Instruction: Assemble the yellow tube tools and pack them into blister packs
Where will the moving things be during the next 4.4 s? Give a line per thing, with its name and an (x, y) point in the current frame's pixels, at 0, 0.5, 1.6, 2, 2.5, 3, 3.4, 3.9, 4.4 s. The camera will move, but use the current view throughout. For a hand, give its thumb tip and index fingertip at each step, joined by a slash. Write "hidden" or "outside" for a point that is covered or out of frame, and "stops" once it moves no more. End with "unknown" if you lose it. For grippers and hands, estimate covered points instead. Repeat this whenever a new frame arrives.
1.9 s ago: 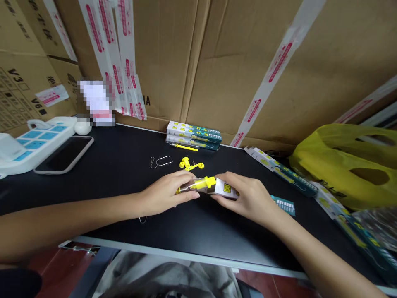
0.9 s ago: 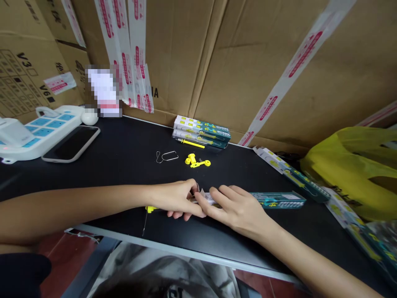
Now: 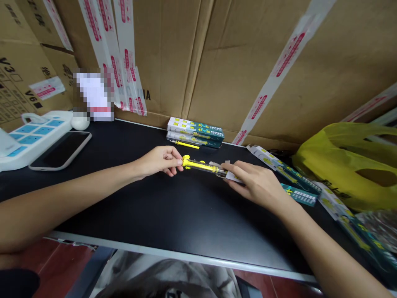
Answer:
assembled yellow tube tool: (200, 166) (201, 185) (203, 193) (202, 196) (200, 190) (202, 191) (202, 193) (202, 196) hidden
long white and teal box: (268, 185) (251, 202) (248, 205) (247, 208) (252, 205) (251, 207) (247, 206) (244, 208) (249, 204)
left hand: (186, 163)/(181, 163) (196, 185)/(193, 185) (200, 192)/(194, 194) (200, 202)/(200, 194) (196, 195)/(195, 188) (202, 195)/(199, 192) (202, 198)/(195, 197) (202, 201)/(199, 201) (199, 196)/(201, 193)
right hand: (228, 179)/(222, 166) (212, 196)/(207, 179) (207, 202)/(206, 190) (206, 206)/(205, 193) (211, 203)/(210, 188) (209, 204)/(209, 190) (208, 204)/(206, 191) (204, 206)/(204, 193) (209, 199)/(210, 186)

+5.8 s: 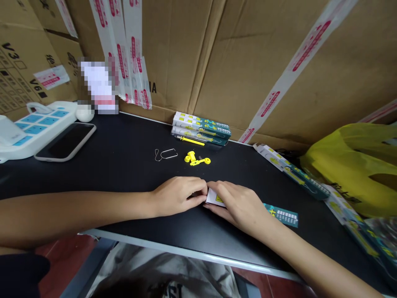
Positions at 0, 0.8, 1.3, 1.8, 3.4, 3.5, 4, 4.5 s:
long white and teal box: (251, 208) (251, 205) (251, 205) (250, 205) (235, 197) (235, 188) (217, 149) (207, 111)
left hand: (205, 198)/(203, 200) (203, 197)/(203, 195) (211, 200)/(205, 191) (204, 196)/(195, 193) (197, 187)/(197, 179) (197, 180)/(198, 170) (182, 151)/(179, 129) (179, 121)/(178, 101)
right hand: (206, 204)/(208, 193) (212, 203)/(212, 191) (212, 202)/(211, 191) (212, 202)/(211, 192) (263, 215)/(265, 202) (261, 205)/(265, 195) (247, 168)/(252, 158) (229, 120)/(234, 108)

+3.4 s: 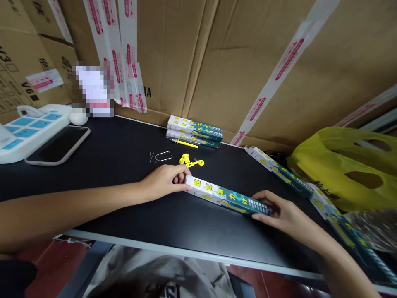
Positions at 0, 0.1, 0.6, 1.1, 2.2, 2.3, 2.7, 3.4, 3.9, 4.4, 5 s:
long white and teal box: (227, 197) (227, 188) (209, 151) (200, 115) (197, 119) stops
thin yellow rod: (185, 144) (185, 144) (185, 144) (185, 144) (185, 144) (185, 144) (185, 144) (188, 145) (185, 146) (210, 135) (187, 166)
left hand: (192, 188)/(191, 180) (191, 181)/(192, 171) (176, 154)/(173, 132) (174, 124)/(173, 105) (175, 127)/(176, 111) (175, 127)/(176, 112) (174, 126)/(175, 110) (183, 140)/(185, 140) (182, 145)/(182, 146) (204, 138)/(210, 137) (184, 170)/(186, 167)
right hand: (254, 214)/(255, 201) (252, 204)/(255, 195) (238, 169)/(242, 160) (222, 124)/(226, 113) (214, 135)/(219, 124) (214, 135)/(219, 124) (218, 133)/(222, 123) (216, 143)/(215, 133) (221, 154)/(219, 147) (202, 165)/(200, 160) (206, 167)/(209, 163)

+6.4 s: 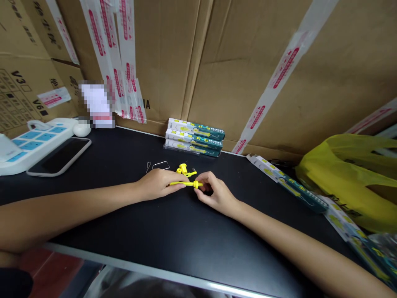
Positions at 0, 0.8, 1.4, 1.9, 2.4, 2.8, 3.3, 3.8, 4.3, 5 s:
thin yellow rod: (184, 184) (182, 192) (190, 194) (186, 199) (188, 201) (191, 200) (187, 191) (188, 189) (191, 183) (191, 185)
small yellow ring: (196, 185) (189, 193) (186, 194) (180, 200) hidden hidden hidden hidden hidden hidden
small bent wire hook: (148, 166) (148, 166) (148, 166) (148, 166) (162, 166) (173, 166) (189, 165) (197, 186) (198, 184) (192, 194)
left hand: (183, 186)/(189, 183) (184, 199)/(187, 191) (185, 199)/(187, 192) (183, 204)/(181, 199) (185, 200)/(181, 197) (185, 200)/(184, 197) (180, 191)/(185, 192) (186, 191)/(186, 190) (193, 190)/(191, 188) (194, 189)/(187, 192)
right hand: (196, 191)/(196, 184) (189, 197)/(191, 194) (191, 197)/(197, 198) (157, 169)/(154, 166) (142, 167)/(140, 168) (146, 172)/(145, 169) (187, 156)/(191, 161) (201, 178)/(201, 181) (202, 181)/(203, 182) (194, 191)/(200, 190)

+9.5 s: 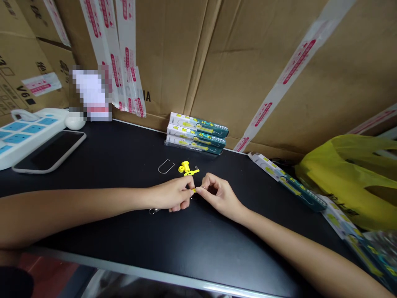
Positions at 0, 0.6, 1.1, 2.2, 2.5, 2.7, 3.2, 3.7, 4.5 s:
left hand: (195, 192)/(192, 193) (194, 193)/(192, 192) (194, 194)/(193, 198) (196, 198)/(192, 200) (197, 198)/(192, 201) (198, 196)/(191, 200) (198, 198)/(190, 202) (197, 197)/(191, 201) (196, 195)/(195, 202)
right hand: (195, 190)/(206, 193) (193, 192)/(205, 193) (198, 194)/(207, 192) (196, 196)/(210, 197) (195, 195)/(208, 195) (197, 191)/(208, 192) (199, 198)/(206, 202) (198, 194)/(204, 203) (199, 192)/(203, 204)

